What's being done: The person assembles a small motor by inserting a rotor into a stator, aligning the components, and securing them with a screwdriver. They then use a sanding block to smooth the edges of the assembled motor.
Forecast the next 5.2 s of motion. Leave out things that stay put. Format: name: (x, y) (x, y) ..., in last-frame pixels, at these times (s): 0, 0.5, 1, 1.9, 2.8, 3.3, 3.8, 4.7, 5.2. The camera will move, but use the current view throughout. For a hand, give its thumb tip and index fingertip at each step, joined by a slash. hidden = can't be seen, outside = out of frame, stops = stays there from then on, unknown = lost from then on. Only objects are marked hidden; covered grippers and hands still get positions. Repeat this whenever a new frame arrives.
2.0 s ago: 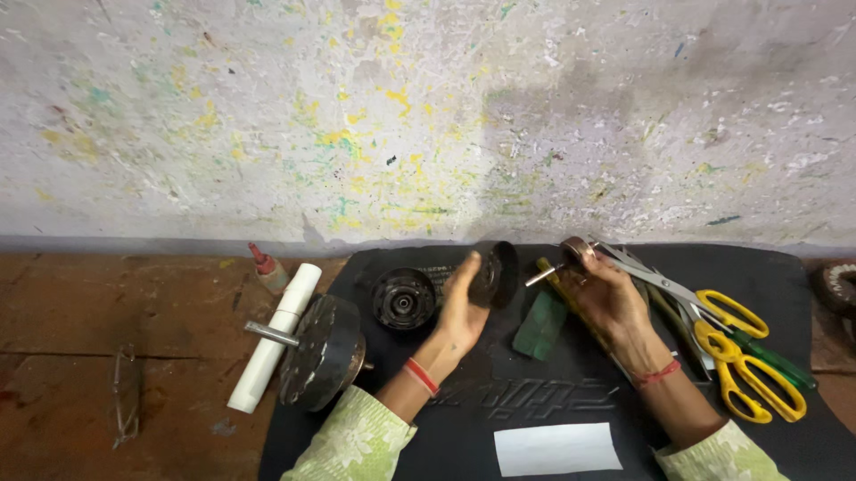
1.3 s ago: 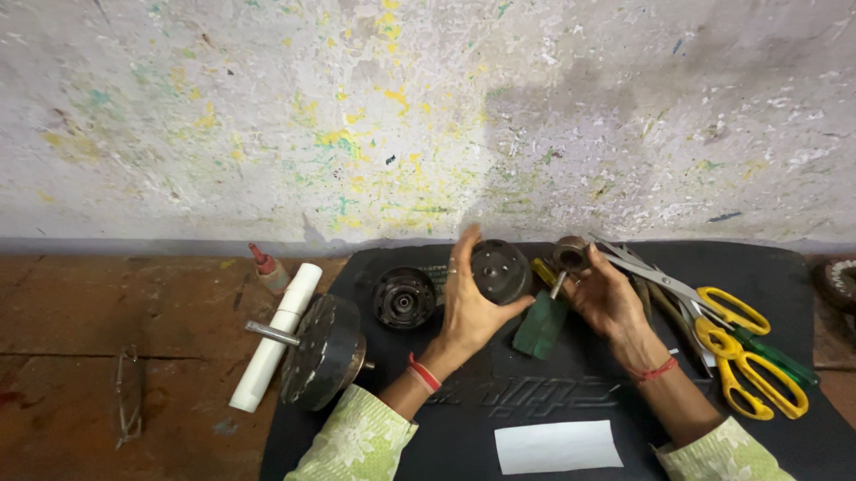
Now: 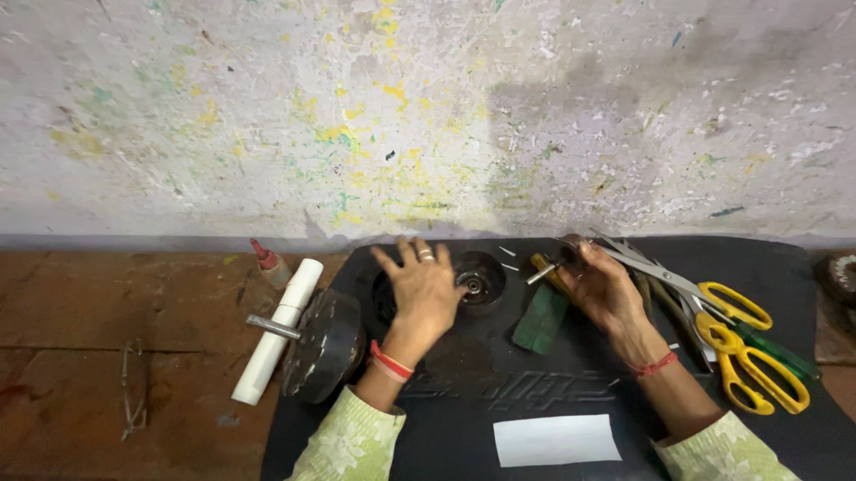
black round motor end cover: (383, 295) (437, 279) (458, 251) (472, 249) (432, 232) (460, 248) (494, 266) (488, 267) (459, 247)
rotor with steel shaft: (568, 254) (570, 252) (562, 257) (562, 256) (543, 270) (571, 260) (550, 277) (540, 280) (581, 257)
left hand: (464, 292)/(434, 243) (442, 304)/(421, 244) (417, 220)/(472, 222) (465, 250)/(455, 223) (408, 225)/(445, 221) (454, 248)/(477, 241) (477, 262)/(504, 258) (472, 253)/(506, 259) (437, 239)/(477, 238)
right hand: (587, 249)/(578, 243) (588, 249)/(577, 241) (581, 252)/(574, 244) (577, 249)/(563, 235) (534, 288)/(540, 251) (554, 275)/(581, 242) (527, 299)/(557, 256) (520, 302)/(545, 257) (595, 249)/(602, 231)

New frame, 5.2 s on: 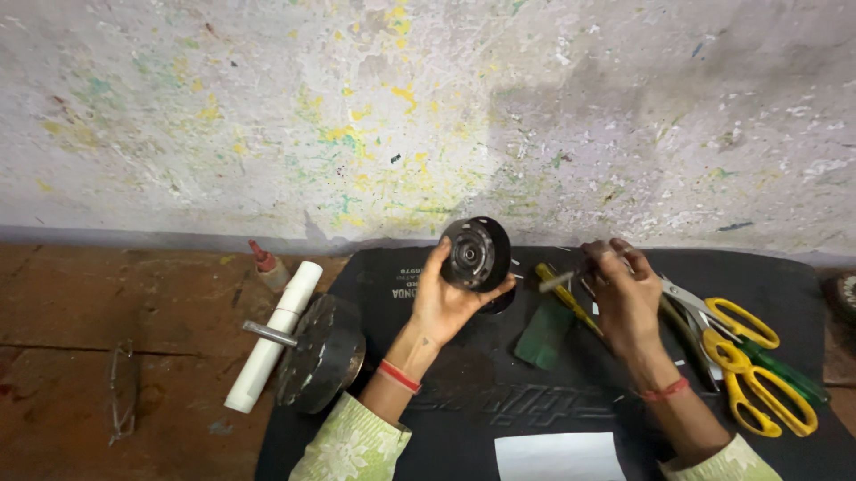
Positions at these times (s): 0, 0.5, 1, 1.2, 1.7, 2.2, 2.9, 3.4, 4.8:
black round motor end cover: (475, 254) (471, 254) (465, 251) (466, 252) (470, 255) (488, 266) (496, 273) (502, 272) (515, 294)
rotor with steel shaft: (593, 263) (528, 293) (567, 268) (556, 267) (537, 273) (527, 279) (516, 278) (519, 282) (531, 294)
left hand: (444, 242)/(485, 241) (444, 242)/(482, 243) (442, 241)/(477, 243) (443, 243)/(476, 244) (447, 245)/(478, 247) (466, 256)/(493, 256) (486, 266)/(502, 255) (503, 276)/(504, 251) (486, 265)/(532, 276)
right hand: (608, 256)/(614, 237) (513, 319)/(523, 265) (546, 284)/(559, 248) (541, 289)/(551, 243) (548, 291)/(550, 279) (545, 294)/(546, 279) (544, 294)/(532, 280) (544, 307)/(527, 283) (514, 325)/(535, 266)

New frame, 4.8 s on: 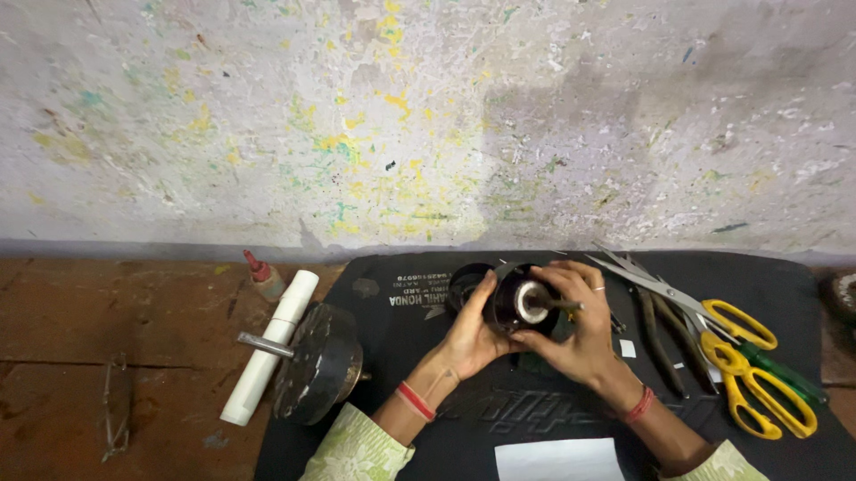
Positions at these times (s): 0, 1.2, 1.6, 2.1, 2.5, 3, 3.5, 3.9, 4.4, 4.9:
black round motor end cover: (516, 301) (488, 267) (491, 270) (492, 273) (505, 290) (526, 311) (480, 265) (483, 276) stops
rotor with steel shaft: (532, 301) (514, 277) (519, 280) (534, 288) (523, 284) (510, 279) (496, 275) (497, 281) stops
left hand: (487, 272)/(533, 282) (505, 286)/(467, 233) (511, 292)/(468, 231) (520, 302)/(465, 227) (542, 324)/(473, 247) (557, 345)/(510, 274) (479, 262)/(451, 232) (470, 263)/(474, 252) (476, 264)/(475, 253) (480, 267)/(478, 255)
right hand: (515, 333)/(536, 273) (551, 283)/(557, 272) (543, 289)/(551, 278) (537, 296)/(549, 282) (542, 308)/(532, 296) (528, 321)/(537, 279) (542, 299)/(547, 280) (541, 296)/(549, 286) (539, 303)/(553, 281) (545, 296)/(556, 290)

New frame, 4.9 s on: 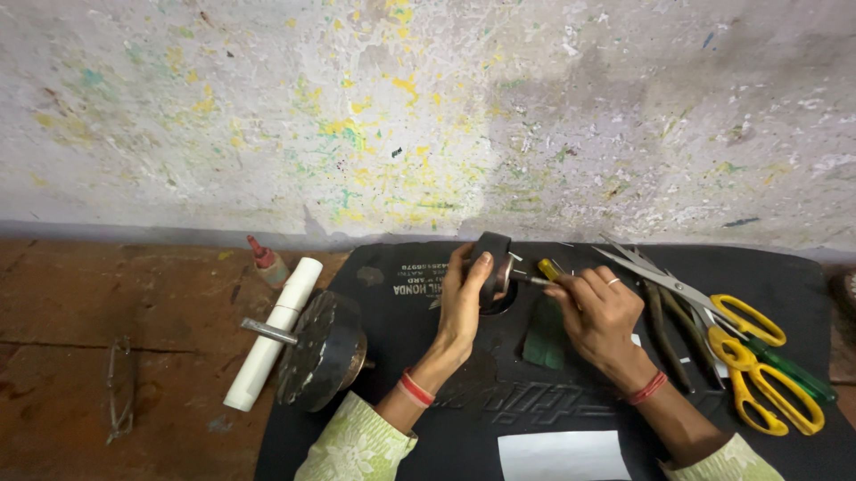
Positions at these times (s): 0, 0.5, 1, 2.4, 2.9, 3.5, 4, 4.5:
dark metal motor housing cup with slots: (496, 303) (496, 303) (496, 303) (496, 303) (496, 303) (496, 303) (491, 296) (517, 299)
black round motor end cover: (490, 267) (489, 266) (487, 263) (494, 266) (492, 266) (438, 242) (440, 247) (442, 250)
rotor with steel shaft: (506, 273) (503, 272) (500, 271) (508, 275) (504, 275) (455, 240) (448, 244) (454, 248)
left hand: (484, 256)/(481, 245) (484, 257)/(479, 244) (480, 255)/(474, 242) (490, 261)/(482, 245) (485, 258)/(481, 243) (411, 232)/(443, 225) (402, 236)/(440, 228) (412, 238)/(443, 233)
right hand: (550, 287)/(561, 281) (542, 287)/(553, 278) (539, 292)/(557, 275) (542, 287)/(560, 296) (542, 290)/(555, 282) (515, 310)/(540, 251) (490, 334)/(522, 241) (514, 330)/(539, 243)

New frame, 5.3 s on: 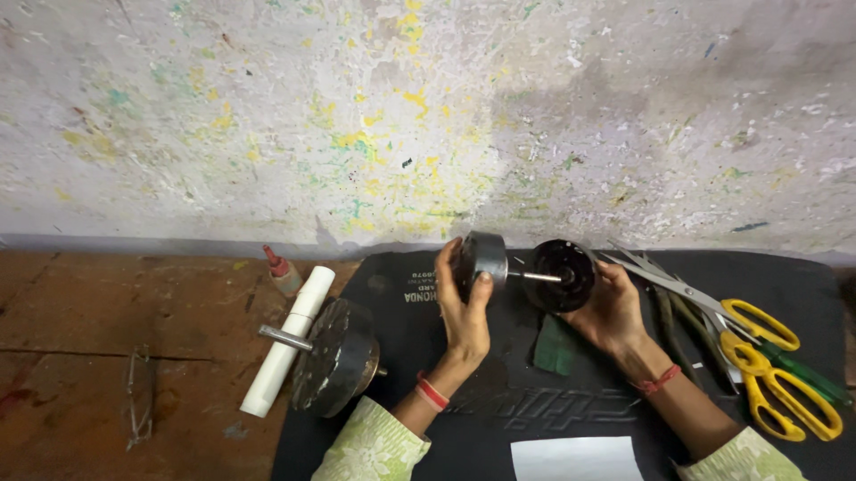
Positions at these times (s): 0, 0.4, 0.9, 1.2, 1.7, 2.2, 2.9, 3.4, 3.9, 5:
dark metal motor housing cup with slots: (563, 277) (553, 278) (551, 282) (553, 282) (554, 279) (558, 273) (551, 283) (549, 290) (545, 298) (542, 285)
black round motor end cover: (481, 267) (488, 269) (490, 271) (494, 271) (484, 266) (482, 270) (480, 274) (482, 275) (497, 282) (502, 280)
rotor with steel shaft: (514, 274) (522, 276) (527, 276) (530, 278) (514, 274) (500, 274) (495, 277) (494, 279) (510, 289) hidden
left hand: (487, 276)/(461, 240) (503, 280)/(464, 240) (511, 286)/(464, 240) (514, 290)/(466, 240) (490, 273)/(460, 240) (477, 263)/(466, 242) (473, 261)/(476, 245) (475, 262)/(487, 249) (493, 271)/(492, 249) (507, 314)/(496, 245)
right hand: (600, 262)/(562, 252) (589, 265)/(552, 258) (586, 266)/(549, 259) (585, 266)/(548, 259) (563, 291)/(561, 241) (546, 302)/(567, 241) (536, 319)/(559, 250) (532, 329)/(558, 262) (525, 336)/(548, 268) (538, 325)/(538, 251)

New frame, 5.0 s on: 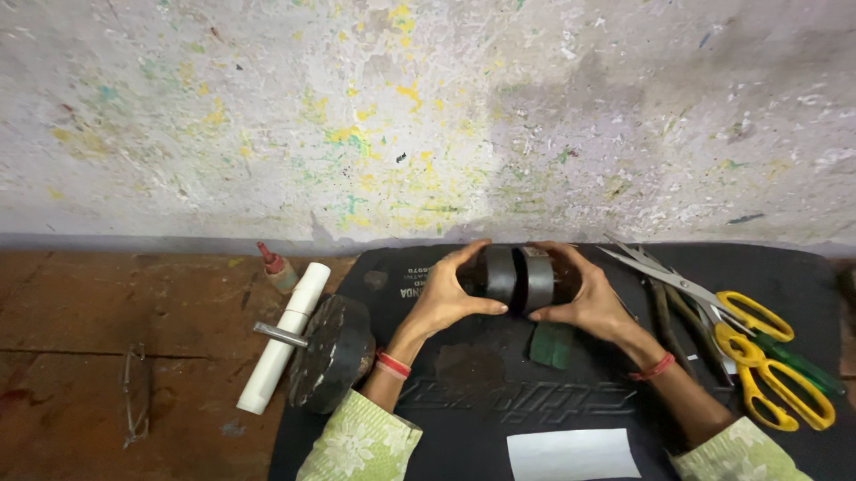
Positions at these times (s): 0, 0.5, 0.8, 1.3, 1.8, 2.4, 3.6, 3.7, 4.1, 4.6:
left hand: (503, 310)/(492, 240) (500, 299)/(487, 244) (498, 299)/(486, 245) (495, 293)/(487, 242) (493, 287)/(485, 242) (494, 287)/(485, 243) (495, 284)/(485, 242) (496, 283)/(486, 242) (515, 305)/(491, 229) (514, 330)/(495, 252)
right hand: (534, 320)/(534, 246) (555, 284)/(551, 266) (551, 286)/(555, 271) (548, 285)/(557, 265) (550, 273)/(558, 272) (546, 282)/(548, 268) (547, 286)/(553, 270) (547, 286)/(553, 271) (546, 289)/(550, 268) (533, 275)/(544, 263)

